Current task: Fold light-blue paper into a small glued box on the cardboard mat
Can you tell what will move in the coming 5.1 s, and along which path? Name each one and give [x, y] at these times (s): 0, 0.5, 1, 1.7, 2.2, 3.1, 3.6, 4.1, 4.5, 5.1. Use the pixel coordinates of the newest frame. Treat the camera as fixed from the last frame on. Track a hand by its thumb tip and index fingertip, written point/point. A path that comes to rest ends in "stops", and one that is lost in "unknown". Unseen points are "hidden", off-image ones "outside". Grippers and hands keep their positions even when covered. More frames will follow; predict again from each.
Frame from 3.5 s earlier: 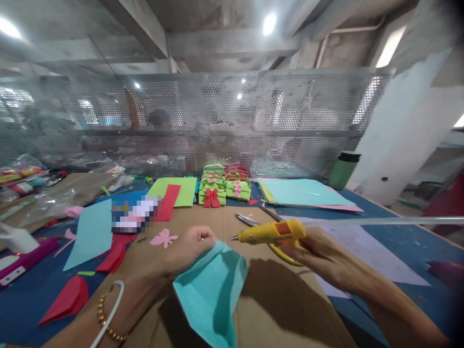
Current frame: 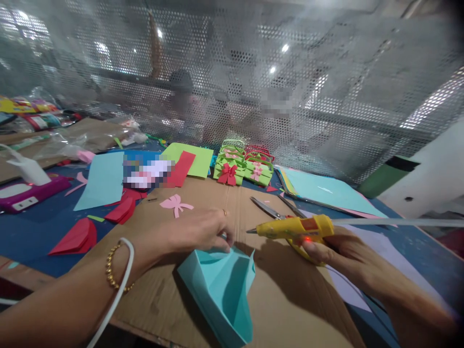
light-blue folded paper box: [221, 290] [221, 292] [220, 291] [219, 281] [219, 281] [221, 272] [231, 241] [235, 231] [250, 218] [256, 218]
yellow hot glue gun: hidden [294, 230] [301, 227] [328, 209] [339, 233] [365, 245] stops

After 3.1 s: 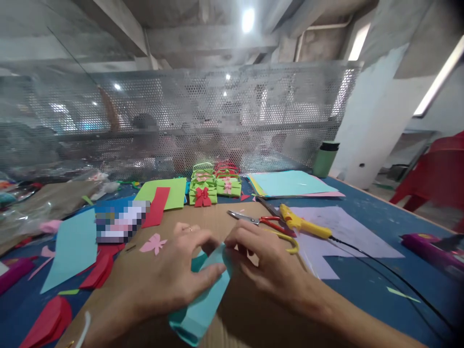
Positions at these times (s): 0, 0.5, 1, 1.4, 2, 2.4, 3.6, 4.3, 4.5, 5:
light-blue folded paper box: [203, 295] [207, 261] [208, 250] [216, 234] [221, 231] [220, 232] [221, 231] [223, 231] stops
left hand: [220, 262]/[217, 254] [215, 246]/[213, 252] [212, 236]/[213, 242] [223, 242]/[218, 235] [215, 235]/[219, 240] [213, 235]/[218, 242] [215, 236]/[223, 239] [217, 237]/[225, 235] [219, 238]/[226, 236] [223, 242]/[230, 239]
right hand: [231, 250]/[229, 257] [232, 261]/[227, 263] [228, 258]/[227, 261] [231, 242]/[233, 250] [233, 239]/[232, 244] [235, 239]/[227, 238] [234, 236]/[235, 242] [233, 238]/[226, 247] [232, 238]/[234, 250] [229, 236]/[234, 247]

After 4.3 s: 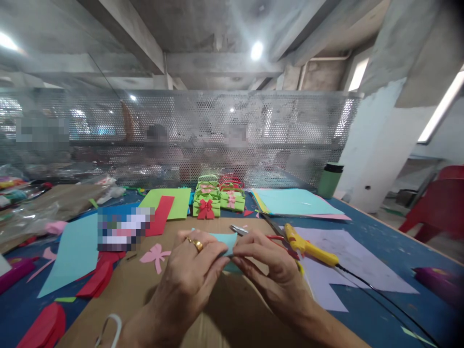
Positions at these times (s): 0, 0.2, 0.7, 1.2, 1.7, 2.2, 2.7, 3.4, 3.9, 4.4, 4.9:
light-blue folded paper box: [226, 247] [227, 248] [227, 250] [228, 259] [228, 255] [226, 251] [228, 256] [229, 256] [230, 255] [225, 248] [225, 248]
left hand: [222, 254]/[229, 252] [224, 255]/[230, 253] [227, 259]/[234, 257] [226, 260]/[228, 270] [223, 260]/[230, 267] [225, 259]/[229, 267] [223, 260]/[227, 270] [224, 260]/[230, 266] [224, 261]/[231, 266] [221, 253]/[225, 259] [222, 255]/[229, 254]
right hand: [237, 256]/[230, 264] [237, 256]/[238, 269] [233, 254]/[238, 266] [231, 260]/[236, 267] [233, 261]/[236, 265] [231, 261]/[237, 267] [234, 263]/[238, 271] [231, 266]/[241, 271] [233, 268]/[240, 270] [242, 247]/[245, 260] [240, 255]/[235, 262]

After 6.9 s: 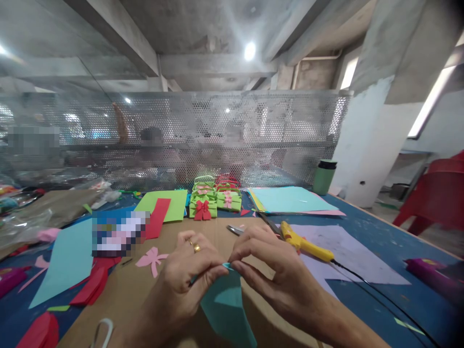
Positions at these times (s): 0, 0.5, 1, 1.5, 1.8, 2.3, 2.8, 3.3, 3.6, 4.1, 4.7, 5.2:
light-blue folded paper box: [225, 304] [227, 297] [227, 302] [228, 305] [228, 307] [225, 309] [224, 309] [227, 292] [209, 252] [219, 269] [215, 280] [217, 278]
yellow hot glue gun: [302, 245] [302, 245] [302, 245] [302, 245] [302, 245] [302, 245] [302, 245] [302, 245] [302, 245] [302, 245] [293, 237] [283, 218]
left hand: [224, 265]/[226, 278] [220, 257]/[228, 266] [218, 262]/[228, 271] [216, 259]/[227, 263] [217, 261]/[224, 274] [217, 262]/[222, 273] [213, 259]/[218, 272] [209, 263]/[222, 264] [209, 269]/[226, 259] [206, 252]/[219, 245] [208, 239]/[212, 237] [209, 242]/[213, 240]
right hand: [235, 265]/[236, 271] [236, 263]/[228, 265] [234, 263]/[232, 272] [237, 260]/[229, 256] [231, 261]/[235, 273] [234, 263]/[235, 275] [231, 264]/[231, 274] [242, 254]/[235, 259] [229, 264]/[237, 288] [301, 210]/[303, 225] [304, 241]/[305, 250] [284, 237]/[268, 233]

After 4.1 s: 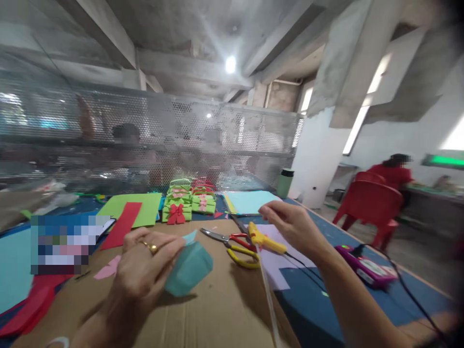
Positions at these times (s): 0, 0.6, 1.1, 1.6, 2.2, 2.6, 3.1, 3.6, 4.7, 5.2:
light-blue folded paper box: [187, 267] [183, 279] [185, 276] [188, 283] [189, 284] [190, 282] stops
yellow hot glue gun: [264, 240] [257, 234] [245, 217] [243, 239] [244, 246] [242, 253] hidden hidden hidden [244, 257]
left hand: [175, 253]/[189, 245] [178, 240]/[182, 238] [179, 243]/[184, 241] [183, 250]/[191, 248] [183, 250]/[191, 245] [183, 250]/[192, 249] [182, 252]/[183, 255] [182, 252]/[185, 257] stops
right hand: [260, 211]/[263, 223] [265, 238]/[266, 245] [245, 234]/[234, 231] [247, 253]/[235, 253] [249, 258]/[238, 262] [247, 264]/[241, 269] unknown

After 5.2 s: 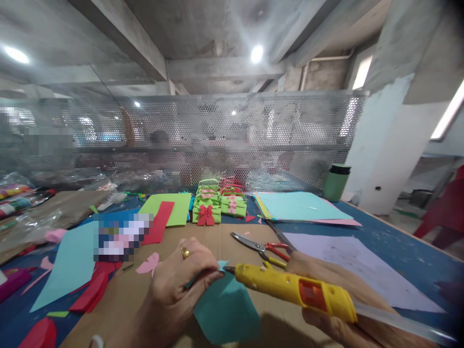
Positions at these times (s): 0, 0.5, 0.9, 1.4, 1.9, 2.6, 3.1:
light-blue folded paper box: [225, 305] [226, 306] [224, 306] [223, 307] [220, 305] [204, 273] [198, 299]
yellow hot glue gun: [296, 289] [298, 286] [305, 280] [305, 261] [311, 245] [316, 216] [322, 240]
left hand: [213, 268]/[219, 278] [214, 267]/[220, 276] [214, 265]/[216, 272] [215, 259]/[216, 264] [212, 257]/[211, 266] [193, 247]/[199, 245] [229, 326]/[236, 309]
right hand: [301, 306]/[291, 299] [302, 302]/[295, 308] [308, 305]/[283, 265] [311, 281]/[298, 281] [310, 266]/[299, 262] [324, 231]/[324, 242] [326, 253]/[325, 251]

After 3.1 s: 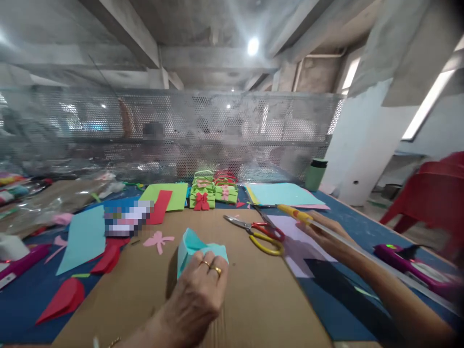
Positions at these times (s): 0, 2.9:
yellow hot glue gun: [296, 215] [250, 262]
left hand: [223, 270]/[228, 262] [207, 262]/[203, 281]
right hand: [297, 223]/[298, 223] [257, 268]/[255, 272]

